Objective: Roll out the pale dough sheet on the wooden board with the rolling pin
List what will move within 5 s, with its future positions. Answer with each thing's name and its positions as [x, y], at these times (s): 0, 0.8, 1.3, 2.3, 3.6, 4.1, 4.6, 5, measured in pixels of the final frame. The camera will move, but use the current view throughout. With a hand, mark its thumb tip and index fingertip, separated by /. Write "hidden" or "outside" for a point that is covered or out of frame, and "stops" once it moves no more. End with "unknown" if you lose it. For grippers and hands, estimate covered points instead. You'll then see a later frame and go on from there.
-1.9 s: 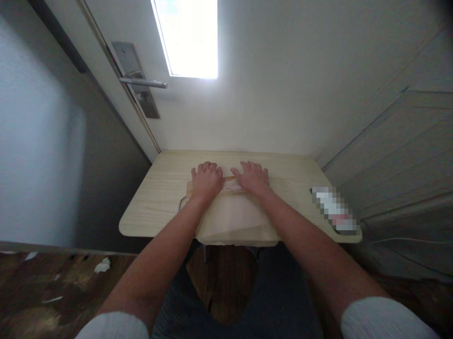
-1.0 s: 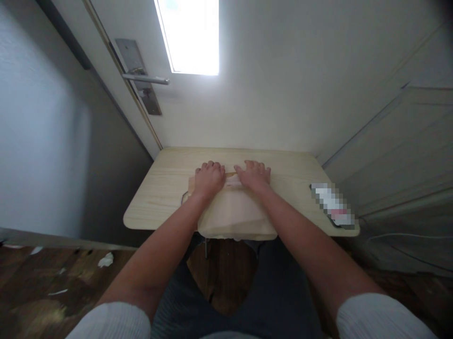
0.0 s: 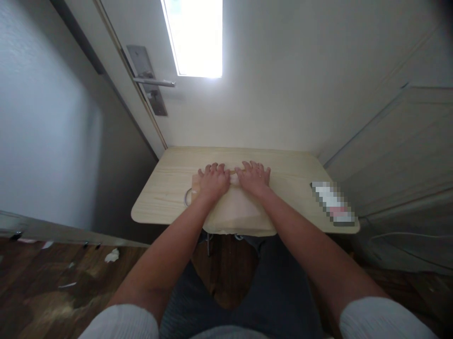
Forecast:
left hand: [228, 172]/[225, 168] [226, 158]/[223, 161] [226, 155]/[223, 158] [229, 173]/[225, 171] [227, 164]/[224, 166] [225, 157]/[223, 159] [225, 158]/[223, 161] [227, 162]/[224, 165]
right hand: [238, 168]/[244, 163] [235, 156]/[242, 156] [237, 152]/[244, 155] [240, 167]/[246, 164] [238, 155]/[245, 155] [236, 149]/[245, 150] [238, 149]/[246, 151] [238, 155]/[246, 155]

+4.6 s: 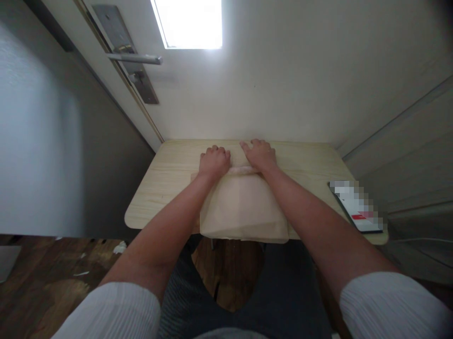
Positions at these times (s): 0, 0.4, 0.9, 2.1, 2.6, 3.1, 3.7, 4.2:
left hand: [228, 154]/[225, 156] [230, 158]/[227, 161] [233, 170]/[229, 165] [233, 169]/[230, 168] [231, 162]/[229, 162] [230, 156]/[228, 157] [228, 154]/[226, 156] [231, 157]/[229, 154]
right hand: [243, 143]/[252, 144] [243, 150]/[253, 149] [246, 161]/[255, 157] [245, 162]/[253, 157] unknown

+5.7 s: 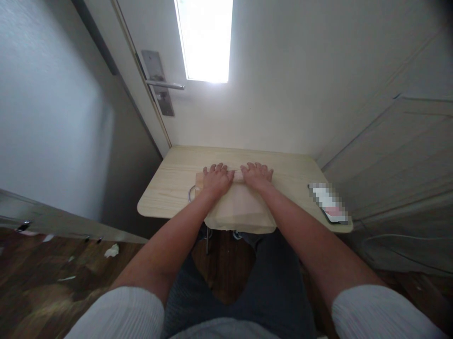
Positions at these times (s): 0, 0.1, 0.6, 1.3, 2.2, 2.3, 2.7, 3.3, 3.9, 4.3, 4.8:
wooden rolling pin: [238, 177] [237, 176] [237, 174] [237, 173] [238, 179] [238, 181] [238, 192] [237, 194] [222, 191] [221, 187] [219, 181]
left hand: [233, 172]/[228, 169] [232, 168]/[228, 168] [230, 163]/[227, 164] [230, 161]/[227, 162] [233, 176]/[229, 168] [233, 180]/[228, 170] [234, 202]/[229, 186] [224, 201]/[223, 195] [217, 195]/[211, 184] [213, 185]/[210, 175] [210, 172]/[209, 169]
right hand: [244, 167]/[248, 166] [243, 165]/[248, 163] [240, 158]/[245, 157] [240, 154]/[248, 155] [245, 171]/[251, 167] [245, 174]/[251, 169] [248, 192]/[257, 181] [250, 194]/[254, 187] [229, 182]/[231, 173] [224, 173]/[227, 165] [219, 162]/[224, 158]

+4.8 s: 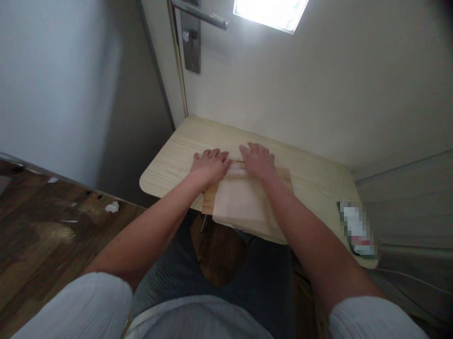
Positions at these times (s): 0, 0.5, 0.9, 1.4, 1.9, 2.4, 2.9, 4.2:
wooden rolling pin: [237, 171] [241, 179] [244, 184] [244, 174] [240, 170] [241, 168] [244, 171] [241, 168]
left hand: [231, 159]/[228, 154] [233, 179]/[231, 167] [240, 182]/[237, 166] [239, 164]/[236, 156] [237, 154]/[235, 154] [236, 152]/[233, 152] [240, 160]/[237, 155] [236, 152]/[232, 152]
right hand: [243, 148]/[249, 144] [251, 166]/[255, 159] [255, 174]/[257, 163] [251, 158]/[252, 152] [248, 148]/[247, 147] [249, 144]/[250, 144] [253, 155]/[253, 152] [251, 146]/[252, 146]

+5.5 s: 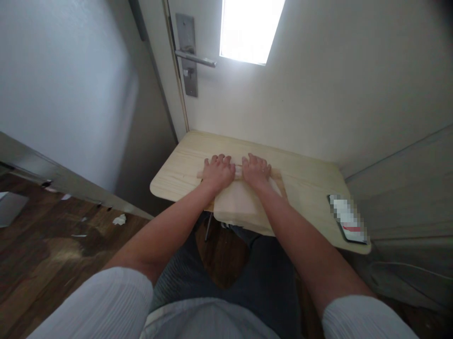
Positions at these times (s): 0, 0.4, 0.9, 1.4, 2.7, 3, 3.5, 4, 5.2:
wooden rolling pin: [239, 173] [239, 181] [238, 193] [254, 184] [256, 170] [256, 169] [257, 173] [255, 186] [255, 172]
left hand: [233, 165]/[231, 160] [236, 179]/[234, 170] [224, 198]/[229, 186] [238, 187]/[241, 181] [255, 149]/[251, 151] [255, 146]/[249, 149] [255, 159]/[251, 155] [247, 190]/[247, 174] [254, 161]/[251, 154]
right hand: [246, 159]/[250, 156] [246, 175]/[251, 168] [245, 203]/[252, 188] [265, 195]/[265, 190] [268, 152]/[273, 152] [270, 150]/[274, 152] [269, 166]/[272, 163] [261, 201]/[274, 187] [265, 166]/[271, 160]

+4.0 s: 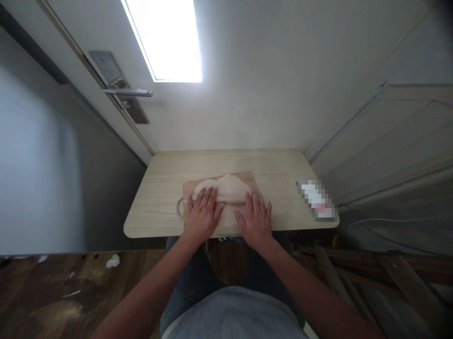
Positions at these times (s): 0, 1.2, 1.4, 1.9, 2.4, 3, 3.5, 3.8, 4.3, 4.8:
wooden rolling pin: [229, 199] [228, 182] [228, 190] [227, 202] [223, 184] [221, 179] [223, 185] [225, 197] [225, 203] [223, 209]
left hand: [221, 206]/[218, 189] [222, 174]/[220, 166] [222, 188]/[219, 176] [221, 220]/[218, 200] [219, 180]/[216, 171] [216, 165]/[214, 161] [219, 181]/[216, 173] [222, 210]/[218, 194] [214, 218]/[214, 203] [209, 224]/[208, 218]
right hand: [237, 211]/[246, 194] [234, 174]/[240, 166] [235, 190]/[242, 177] [237, 217]/[244, 199] [226, 177]/[234, 166] [222, 164]/[229, 156] [225, 180]/[233, 168] [230, 210]/[238, 192] [236, 220]/[240, 202] [238, 193]/[240, 183]

